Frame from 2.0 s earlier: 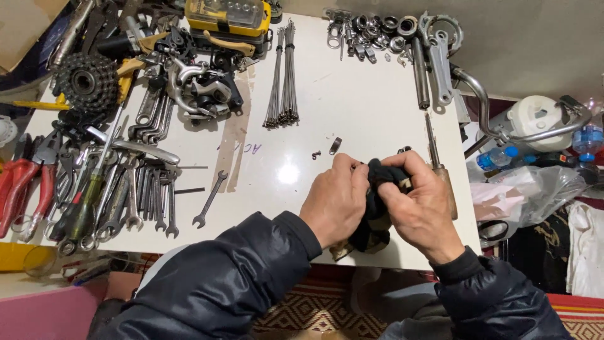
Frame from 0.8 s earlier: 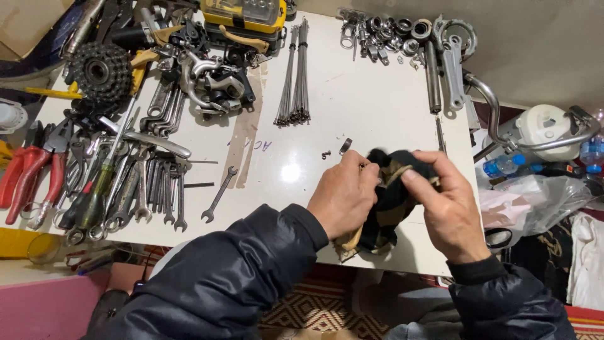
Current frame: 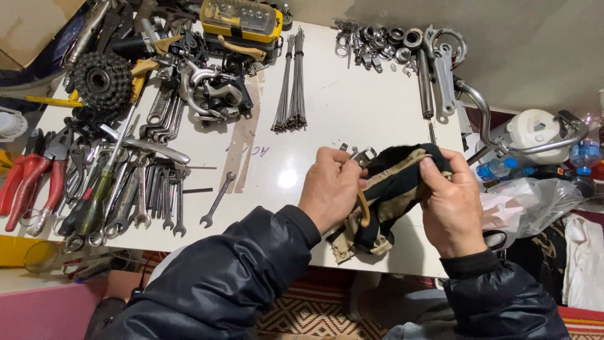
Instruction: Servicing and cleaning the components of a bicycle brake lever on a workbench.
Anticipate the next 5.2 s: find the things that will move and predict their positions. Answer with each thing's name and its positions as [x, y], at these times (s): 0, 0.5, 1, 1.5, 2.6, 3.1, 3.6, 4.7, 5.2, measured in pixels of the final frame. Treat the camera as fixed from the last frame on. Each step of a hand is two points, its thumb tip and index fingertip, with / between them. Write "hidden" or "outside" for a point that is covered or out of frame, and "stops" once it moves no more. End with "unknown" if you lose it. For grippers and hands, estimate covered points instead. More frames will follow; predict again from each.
black and tan striped rag: [389, 194] [393, 197] [402, 198] [395, 200] [395, 192] [390, 193] [392, 194] [424, 185] [392, 190]
brake lever with tan handle: [361, 194] [380, 167] [374, 168] [374, 165] [381, 168] [380, 177] [377, 169] [364, 178] [352, 232]
left hand: [352, 164]/[349, 163] [388, 176]/[388, 167] [376, 163]/[370, 152] [383, 183]/[379, 157] [383, 194]/[389, 168] [388, 189]/[381, 165] [384, 180]/[379, 164] [360, 150]/[363, 137] [369, 162]/[370, 183]
right hand: [427, 160]/[426, 151] [395, 167]/[411, 141] [418, 161]/[429, 149] [400, 173]/[402, 162] [409, 165]/[403, 147] [394, 164]/[396, 150] [392, 165]/[401, 149] [481, 152]/[464, 144] [394, 192]/[389, 168]

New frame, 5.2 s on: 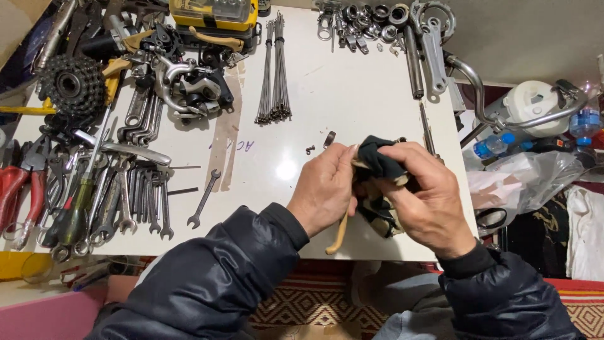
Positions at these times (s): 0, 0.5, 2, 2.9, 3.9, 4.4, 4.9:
black and tan striped rag: [379, 179] [374, 182] [397, 181] [373, 196] [371, 199] [392, 177] [382, 195]
brake lever with tan handle: [342, 225] [338, 233] [315, 225] [329, 231] [332, 243] [348, 202] [345, 241]
left hand: [356, 152]/[358, 173] [354, 153]/[358, 187] [372, 181]/[360, 200] [354, 167]/[356, 184] [363, 170]/[356, 183] [352, 147]/[353, 170] [363, 163]/[356, 176]
right hand: [382, 181]/[375, 157] [377, 187]/[373, 159] [445, 172]/[440, 167] [387, 204]/[382, 188] [378, 196]/[374, 181] [421, 160]/[418, 152] [383, 185]/[383, 169]

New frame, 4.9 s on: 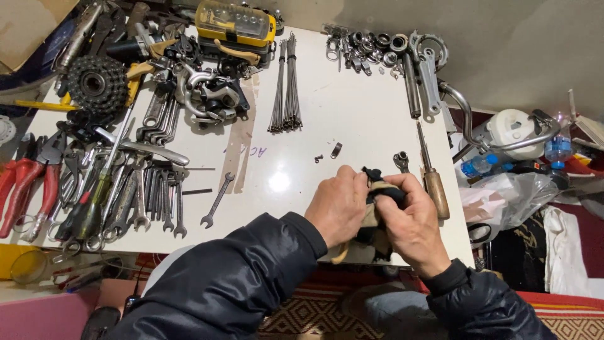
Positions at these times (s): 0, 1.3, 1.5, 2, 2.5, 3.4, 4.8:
black and tan striped rag: [379, 208] [362, 204] [361, 205] [362, 204] [358, 197] [360, 196] [375, 195]
brake lever with tan handle: [343, 250] [328, 256] [327, 256] [326, 258] [336, 238] [337, 244] [335, 201]
left hand: [363, 177]/[355, 190] [348, 175]/[340, 190] [349, 181]/[339, 184] [349, 183]/[341, 190] [334, 176]/[339, 190] [348, 173]/[346, 190] [326, 163]/[337, 173]
right hand: [380, 199]/[380, 184] [368, 191]/[367, 182] [365, 192]/[365, 180] [367, 192]/[366, 184] [361, 195]/[359, 169] [362, 188]/[360, 171] [398, 178]/[406, 158]

